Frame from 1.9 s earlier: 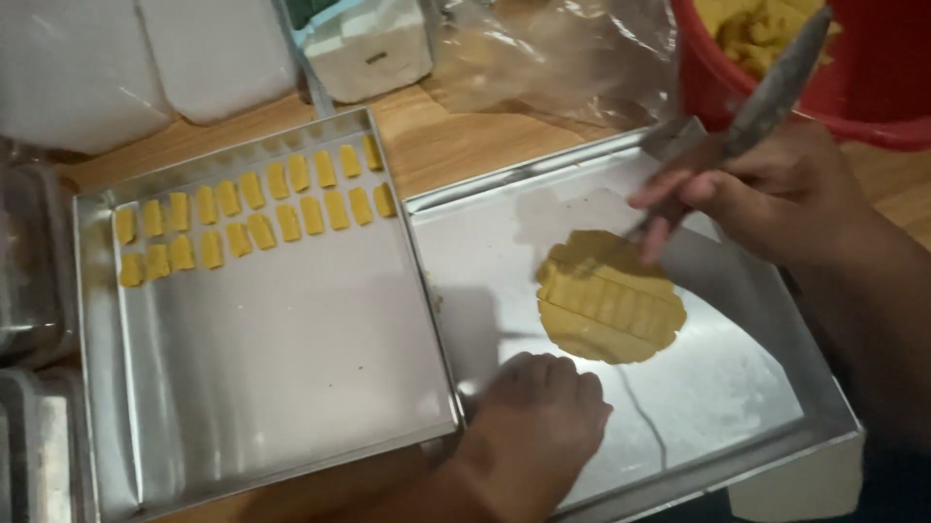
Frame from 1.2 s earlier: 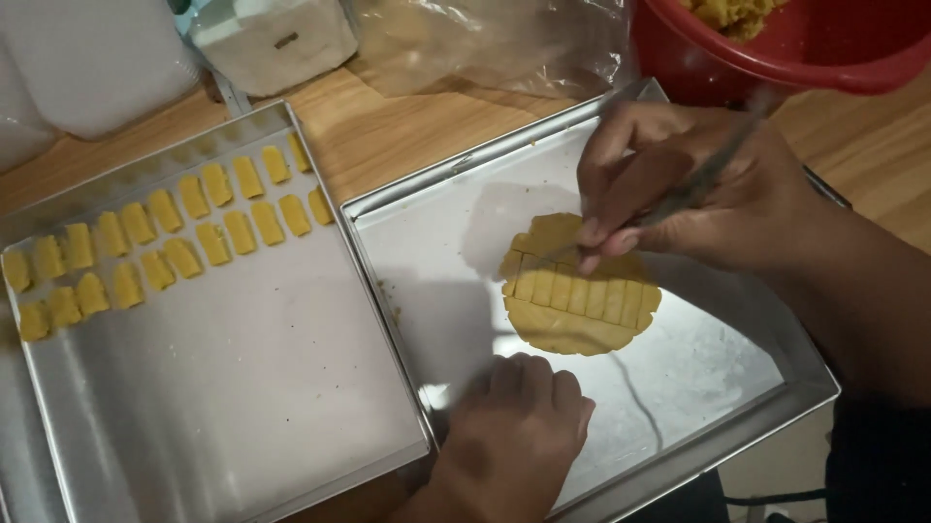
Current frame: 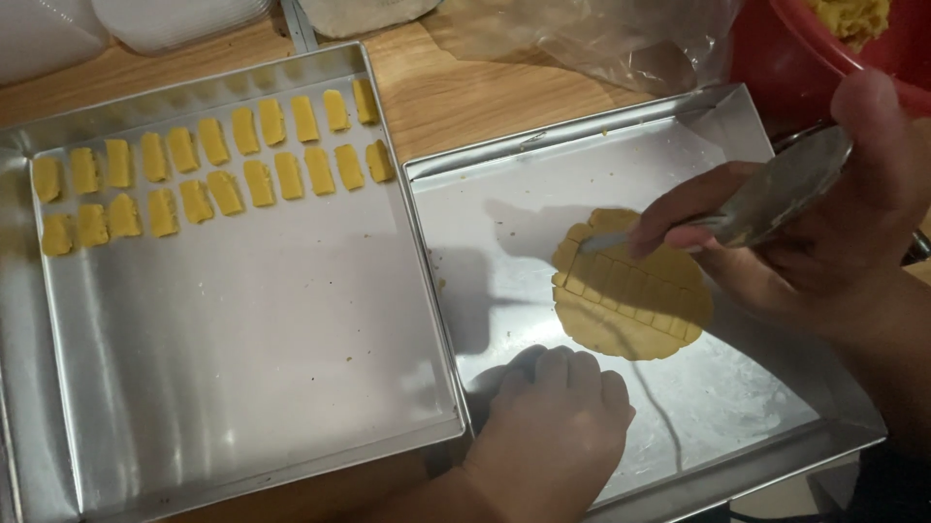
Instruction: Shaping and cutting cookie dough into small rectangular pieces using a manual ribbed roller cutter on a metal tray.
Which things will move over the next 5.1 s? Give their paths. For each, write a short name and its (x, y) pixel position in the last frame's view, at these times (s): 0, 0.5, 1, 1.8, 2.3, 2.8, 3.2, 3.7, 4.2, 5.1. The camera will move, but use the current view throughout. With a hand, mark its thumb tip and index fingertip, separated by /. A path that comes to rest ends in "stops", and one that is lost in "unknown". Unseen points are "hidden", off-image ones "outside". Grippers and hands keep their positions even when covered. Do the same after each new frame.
metal spoon: (720, 222) (704, 232) (693, 226) (714, 256) (694, 269) (682, 272) (690, 277) (754, 208) (734, 243) (750, 193)
left hand: (616, 390)/(585, 407) (606, 388)/(583, 411) (603, 389)/(583, 414) (587, 407)/(584, 415) (590, 406)/(587, 413) (586, 408)/(584, 416) (604, 396)/(586, 410) (607, 393)/(586, 412) (615, 400)/(585, 409) (608, 399)/(583, 412)
right hand: (669, 237)/(878, 99) (666, 250)/(833, 117) (657, 242)/(712, 100) (667, 271)/(715, 189) (654, 304)/(718, 215) (651, 302)/(706, 223) (640, 301)/(709, 297) (715, 201)/(776, 164) (669, 256)/(626, 242) (734, 206)/(702, 197)

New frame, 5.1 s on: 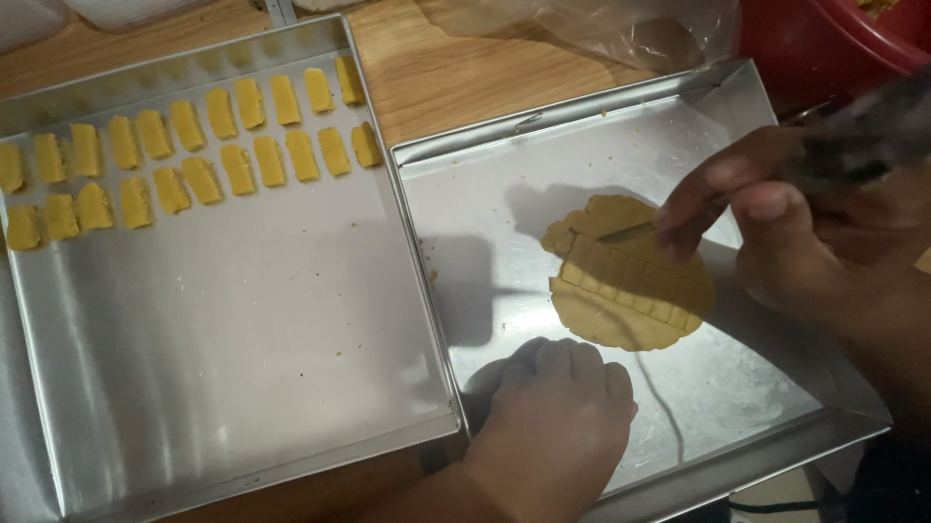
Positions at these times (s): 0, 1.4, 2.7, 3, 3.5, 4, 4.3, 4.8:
metal spoon: (771, 174) (716, 160) (740, 190) (742, 191) (746, 203) (784, 195) (782, 201) (768, 214)
right hand: (755, 188)/(717, 180) (670, 182)/(661, 165) (720, 191)/(679, 198) (719, 197)/(674, 206) (705, 211)/(670, 219) (810, 208)/(749, 193) (766, 219)/(724, 233) (726, 226)/(699, 247)

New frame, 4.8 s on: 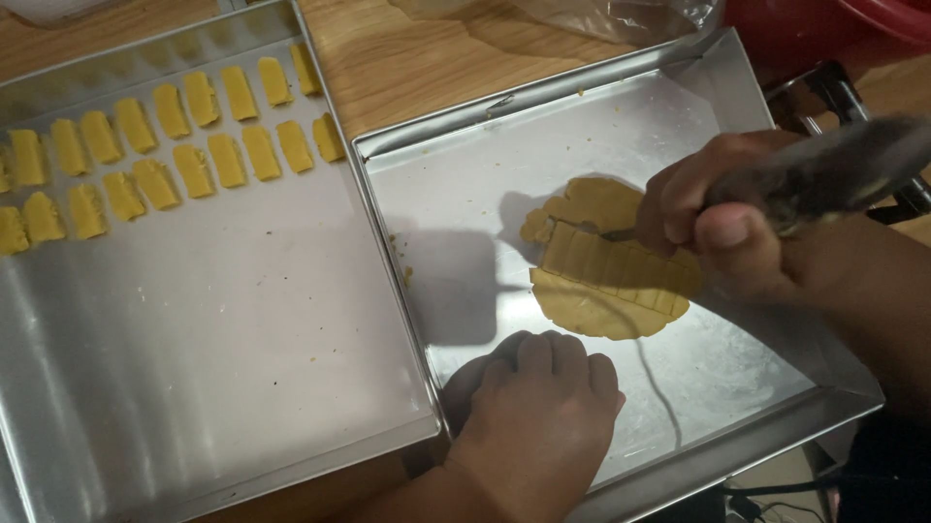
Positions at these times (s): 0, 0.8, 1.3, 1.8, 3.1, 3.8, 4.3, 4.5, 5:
metal spoon: (749, 196) (806, 179) (783, 202) (748, 223) (761, 206) (768, 215) (766, 199) (749, 203) (719, 228)
right hand: (705, 212)/(680, 233) (792, 186)/(751, 225) (731, 219)/(724, 246) (676, 242)/(677, 253) (697, 234)/(709, 253) (700, 236)/(708, 258) (701, 232)/(706, 260) (686, 236)/(700, 257) (659, 242)/(682, 259)

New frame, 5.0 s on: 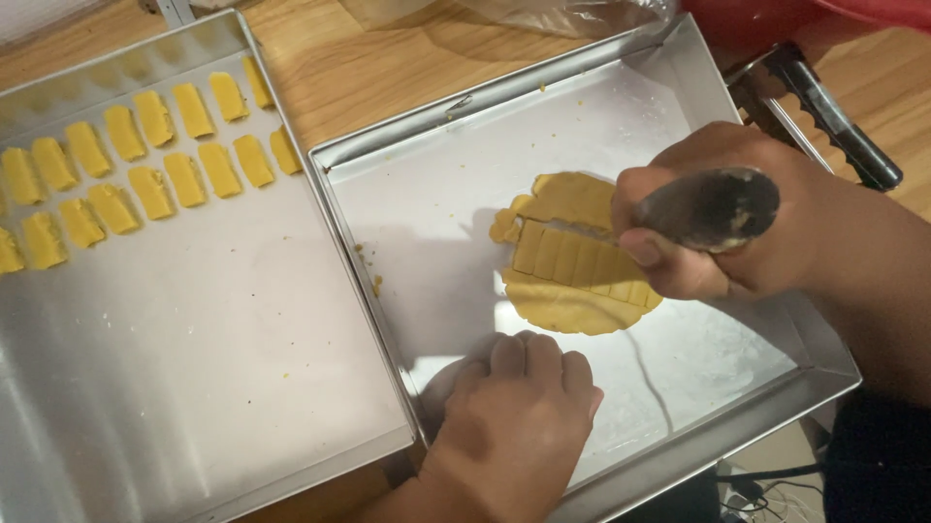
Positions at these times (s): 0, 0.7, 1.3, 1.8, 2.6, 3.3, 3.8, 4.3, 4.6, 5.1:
metal spoon: (681, 218) (695, 194) (698, 210) (750, 169) (885, 377) outside (895, 299) (876, 294) (853, 237) (862, 245)
right hand: (621, 236)/(648, 251) (633, 232)/(666, 243) (641, 245)/(675, 256) (686, 226)/(712, 249) (821, 378)/(813, 286) (868, 326)/(779, 264) (849, 319)/(759, 268) (832, 316)/(763, 277) (758, 254)/(723, 252) (765, 250)/(733, 253)

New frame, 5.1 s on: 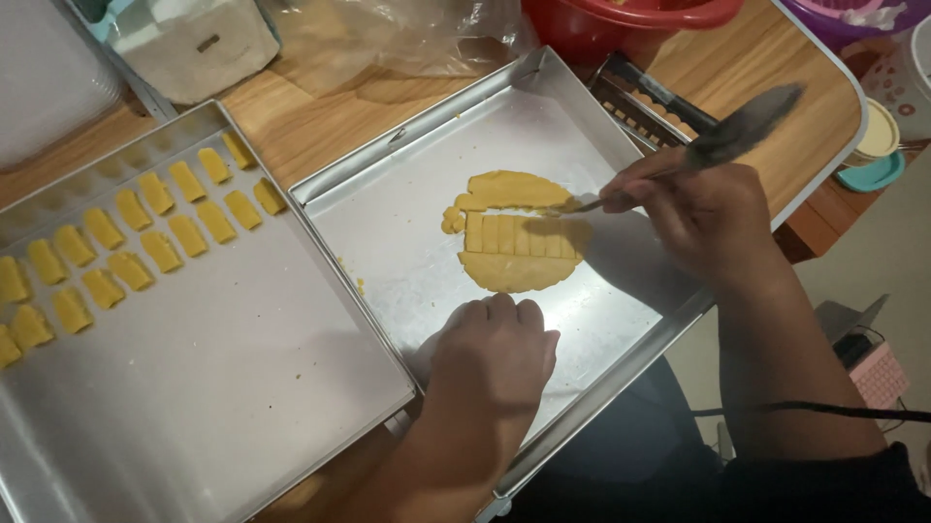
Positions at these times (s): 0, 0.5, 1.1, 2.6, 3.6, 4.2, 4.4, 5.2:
metal spoon: (684, 160) (659, 180) (758, 182) (667, 190) (674, 203) (680, 215) (706, 231) (699, 226)
small yellow dough scrap: hidden hidden hidden hidden (581, 234) (586, 240) (599, 250) (594, 254)
right hand: (629, 181)/(611, 190) (603, 203)/(592, 199) (690, 189)/(664, 187) (632, 190)/(607, 201) (642, 211)/(605, 222) (647, 211)/(605, 244) (673, 220)/(633, 249) (663, 226)/(625, 270)

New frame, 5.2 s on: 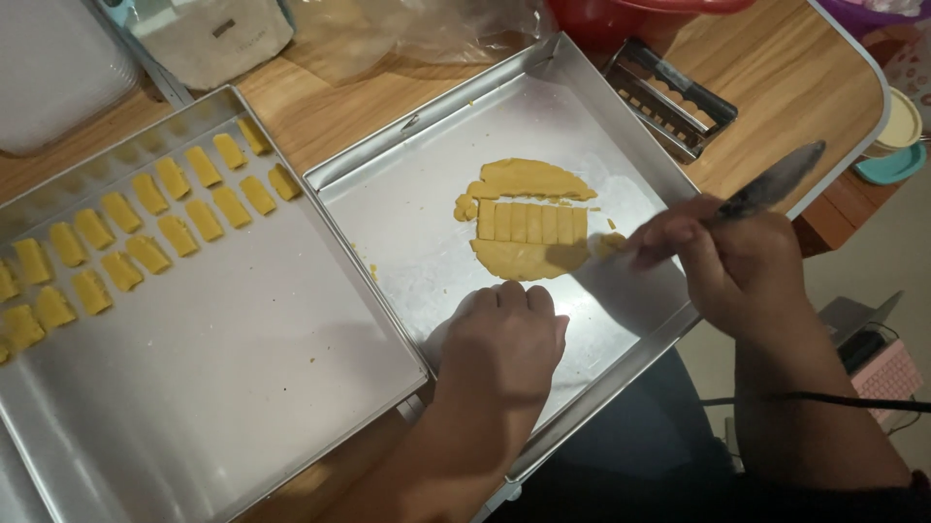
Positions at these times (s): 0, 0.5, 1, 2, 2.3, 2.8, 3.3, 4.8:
metal spoon: (716, 216) (712, 200) (649, 172) (540, 206) (538, 209) (535, 218) (551, 246) (561, 221)
small yellow dough scrap: (608, 244) (608, 220) hidden hidden hidden hidden (566, 187) (566, 187)
left hand: (558, 316)/(525, 328) (557, 318)/(526, 332) (568, 333)/(540, 342) (533, 335)/(539, 341) (535, 337)/(538, 341) (553, 327)/(539, 342) (574, 336)/(539, 327) (576, 335)/(540, 328)
right hand: (679, 216)/(639, 261) (682, 186)/(639, 222) (595, 184)/(553, 204) (508, 233)/(502, 233) (506, 233)/(498, 234) (504, 242)/(494, 231) (518, 259)/(498, 253) (524, 249)/(533, 245)

